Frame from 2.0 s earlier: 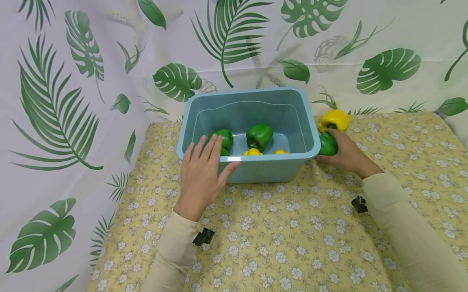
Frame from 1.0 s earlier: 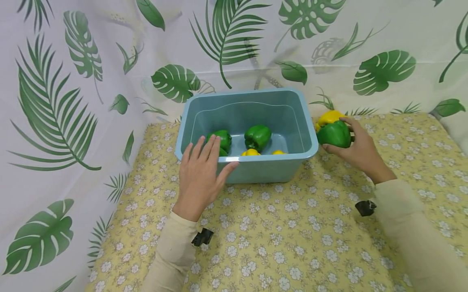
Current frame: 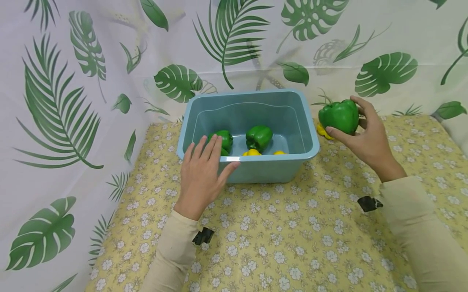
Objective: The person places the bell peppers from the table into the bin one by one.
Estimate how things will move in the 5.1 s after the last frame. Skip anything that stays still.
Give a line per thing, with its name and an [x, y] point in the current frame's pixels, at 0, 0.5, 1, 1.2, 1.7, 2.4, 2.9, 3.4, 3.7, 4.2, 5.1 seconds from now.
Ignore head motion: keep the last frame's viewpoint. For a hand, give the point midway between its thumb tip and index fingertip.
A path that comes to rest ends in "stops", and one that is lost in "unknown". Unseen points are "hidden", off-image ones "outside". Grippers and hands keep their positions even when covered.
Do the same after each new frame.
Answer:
green bell pepper: [339, 118] [337, 112] [332, 109] [330, 109] [325, 109] [319, 110] [316, 111] [313, 112] [314, 112] [267, 133] [267, 133]
right hand: [338, 115] [336, 111] [332, 109] [330, 110] [326, 110] [321, 111] [318, 112] [315, 114] [316, 114] [319, 110] [322, 109]

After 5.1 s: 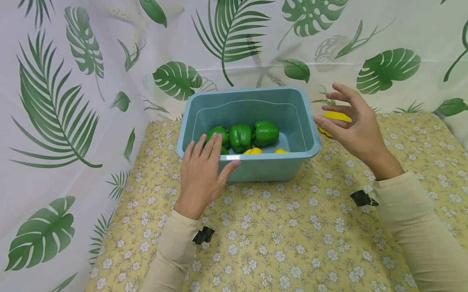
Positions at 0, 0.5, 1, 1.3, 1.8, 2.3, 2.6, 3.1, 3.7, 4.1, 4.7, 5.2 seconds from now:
right hand: [324, 107] [328, 110] [335, 112] [338, 114] [338, 120] [333, 124] [331, 125] [331, 127] [331, 129] [332, 130] [333, 133] [335, 134]

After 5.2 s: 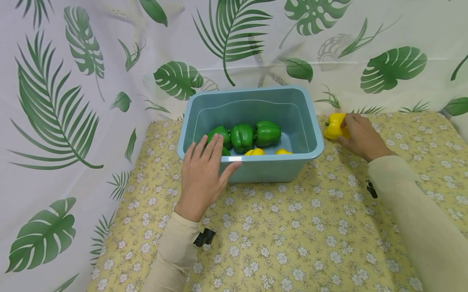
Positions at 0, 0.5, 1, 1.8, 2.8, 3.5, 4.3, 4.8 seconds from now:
yellow bell pepper: [336, 127] [335, 129] [335, 131] [337, 138] [339, 141] stops

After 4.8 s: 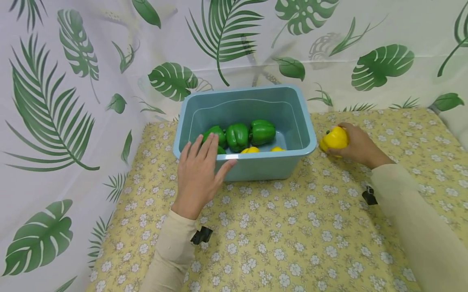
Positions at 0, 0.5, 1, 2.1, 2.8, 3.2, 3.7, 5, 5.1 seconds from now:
yellow bell pepper: [334, 140] [341, 130] [344, 120] [337, 105] [324, 103] [317, 103] [309, 104] [300, 107] [300, 107]
right hand: [332, 138] [336, 127] [341, 116] [334, 102] [321, 102] [315, 102] [309, 105] [300, 107] [300, 107]

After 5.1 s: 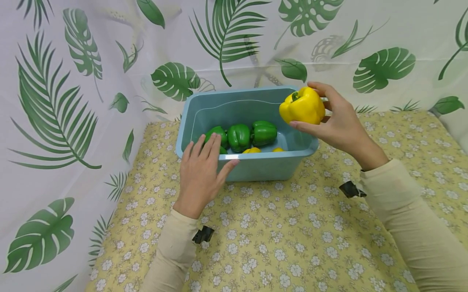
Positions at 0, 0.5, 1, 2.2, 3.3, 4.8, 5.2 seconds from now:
green bell pepper: [264, 133] [264, 133] [264, 133] [264, 133] [264, 133] [285, 129] [302, 128]
yellow bell pepper: [303, 108] [303, 108] [263, 143] [263, 143] [263, 143] [276, 142] [294, 141]
light blue plastic bin: [247, 134] [247, 134] [247, 134] [247, 134] [247, 134] [263, 133] [282, 132]
right hand: [302, 108] [302, 108] [303, 104] [321, 96] [314, 114] [324, 121] [345, 120]

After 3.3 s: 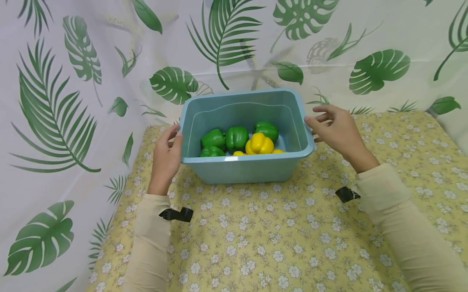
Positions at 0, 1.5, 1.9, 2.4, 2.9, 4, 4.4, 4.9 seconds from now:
green bell pepper: [266, 131] [280, 131] [298, 130] [309, 129] stops
yellow bell pepper: [260, 144] [273, 144] [291, 143] [304, 143] stops
light blue plastic bin: [246, 135] [259, 135] [278, 134] [295, 133] stops
left hand: [192, 129] [205, 130] [222, 129] [238, 128] [240, 129] [237, 122] [239, 125] [240, 126]
right hand: [310, 116] [320, 122] [341, 122] [357, 122] [359, 122] [358, 116] [357, 120] [356, 120]

